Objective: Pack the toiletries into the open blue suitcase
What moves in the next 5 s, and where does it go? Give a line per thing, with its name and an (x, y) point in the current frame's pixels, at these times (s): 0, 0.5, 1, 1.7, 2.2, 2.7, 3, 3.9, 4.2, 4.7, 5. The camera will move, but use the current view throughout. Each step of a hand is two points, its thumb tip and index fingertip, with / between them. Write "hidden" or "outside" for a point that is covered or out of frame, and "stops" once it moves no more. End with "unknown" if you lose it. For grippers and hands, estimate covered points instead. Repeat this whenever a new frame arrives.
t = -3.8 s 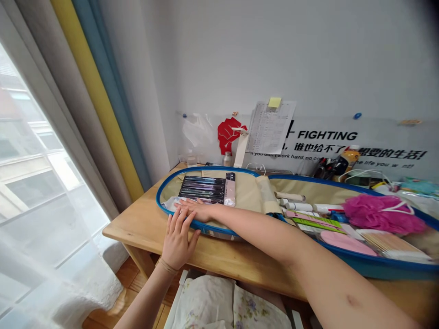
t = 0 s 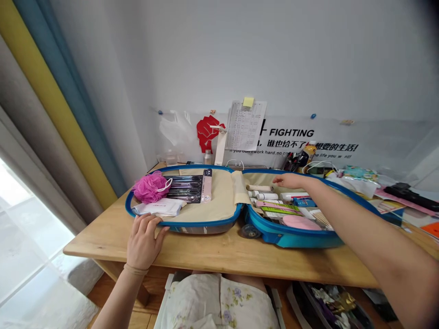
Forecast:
white toothpaste tube with blue lettering: (294, 196) (283, 197) (234, 195) (181, 193) (174, 196) (177, 195) stops
pink toothbrush in packet: (274, 205) (274, 205) (274, 205) (274, 205) (274, 205) (274, 205) (273, 200) (270, 191) (226, 186) (189, 208) (186, 208)
left hand: (166, 225)/(163, 219) (169, 226)/(163, 211) stops
right hand: (273, 185)/(272, 185) (279, 198)/(281, 195) unknown

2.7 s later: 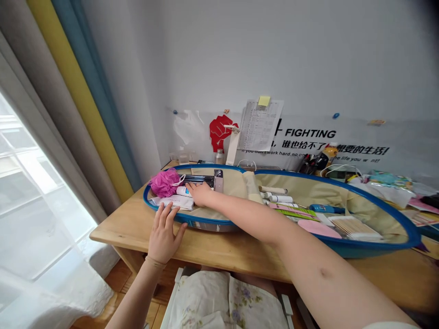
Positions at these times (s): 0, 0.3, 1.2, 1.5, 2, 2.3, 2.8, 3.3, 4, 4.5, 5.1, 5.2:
pink toothbrush in packet: (289, 208) (288, 203) (285, 193) (241, 186) (202, 206) (199, 206) (201, 203) (209, 202) (209, 202) (209, 202) hidden hidden
green toothbrush in packet: (295, 214) (295, 214) (295, 214) (295, 214) (295, 214) (295, 214) (295, 214) (295, 214) (286, 208) (284, 194) (208, 204) (206, 206)
right hand: (193, 200)/(184, 186) (223, 187)/(220, 183) (300, 201)/(297, 200) (253, 190)/(249, 188) (211, 208)/(210, 206) (204, 208)/(201, 209) (209, 204)/(205, 204) (258, 185)/(251, 182) (295, 209)/(293, 208) (290, 196)/(291, 197) (215, 207)/(211, 201) (215, 209)/(209, 204)

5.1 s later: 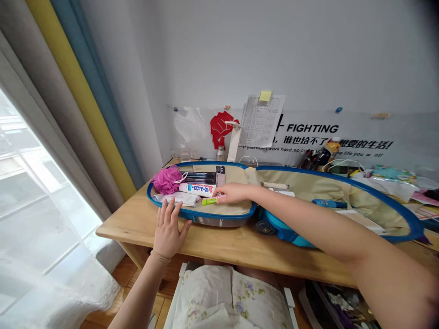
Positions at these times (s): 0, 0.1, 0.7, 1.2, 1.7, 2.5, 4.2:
green toothbrush in packet: (291, 210) (291, 210) (291, 210) (292, 211) (292, 203) (207, 202) (210, 203)
pink oval sponge: (320, 222) (320, 222) (320, 222) (320, 222) (320, 222) hidden (311, 208)
right hand: (218, 203)/(214, 198) (217, 205)/(212, 200) (238, 183)/(231, 181) (304, 211)/(293, 208) (300, 199)/(301, 199) (215, 206)/(209, 203) (311, 214)/(300, 200)

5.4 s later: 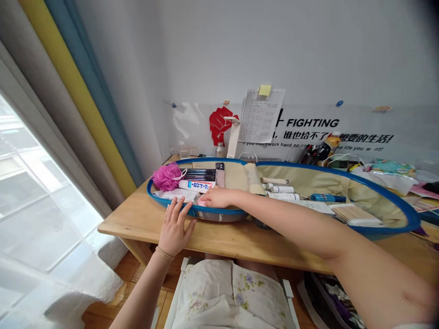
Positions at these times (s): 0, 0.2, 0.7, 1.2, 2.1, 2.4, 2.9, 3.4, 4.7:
pink oval sponge: (204, 200) (203, 199) (213, 197) stops
long white box: (317, 207) (317, 207) (317, 207) (313, 199) (308, 190) (261, 140) (193, 159) (189, 164) (192, 165)
black cylindrical bottle: hidden hidden hidden hidden (311, 209) (311, 209) (311, 209) (311, 209) (312, 199)
right hand: (202, 204)/(201, 205) (200, 203)/(199, 203) (274, 171)/(268, 170) unknown

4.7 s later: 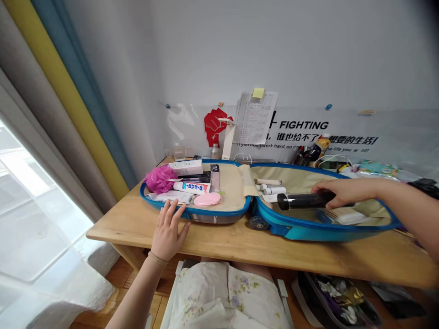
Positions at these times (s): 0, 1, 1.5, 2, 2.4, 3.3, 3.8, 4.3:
black cylindrical bottle: (304, 200) (179, 198) (182, 202) stops
small white bottle: (275, 190) (275, 190) (275, 190) (274, 190) (275, 190) (193, 187) hidden hidden
left hand: (186, 221)/(186, 204) (175, 203)/(177, 188) (175, 199)/(181, 193) (174, 201)/(180, 193) stops
right hand: (326, 204)/(314, 197) (181, 196)/(176, 194) (235, 170)/(231, 171) (281, 193)/(277, 189) (280, 193)/(278, 189) (186, 192)/(187, 189) (215, 165)/(214, 168) (275, 187)/(267, 181)

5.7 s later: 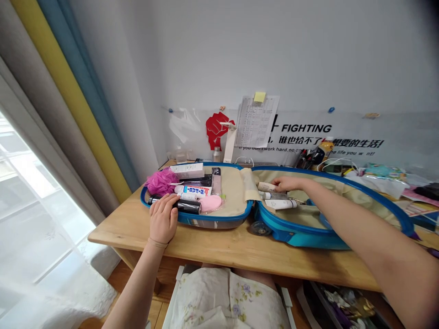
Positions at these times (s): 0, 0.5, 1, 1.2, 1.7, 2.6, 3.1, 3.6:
cream cosmetic tube: (268, 186) (269, 158) (196, 179) (192, 183) stops
small clear bottle with white cap: (276, 196) (276, 196) hidden hidden hidden (261, 165) (214, 188) (214, 186)
right hand: (274, 192)/(271, 191) (270, 163)/(267, 162) (200, 181)/(202, 178) (196, 183)/(197, 179) (219, 169)/(214, 169) (263, 173)/(262, 169) (217, 183)/(214, 185) (216, 193)/(211, 183)

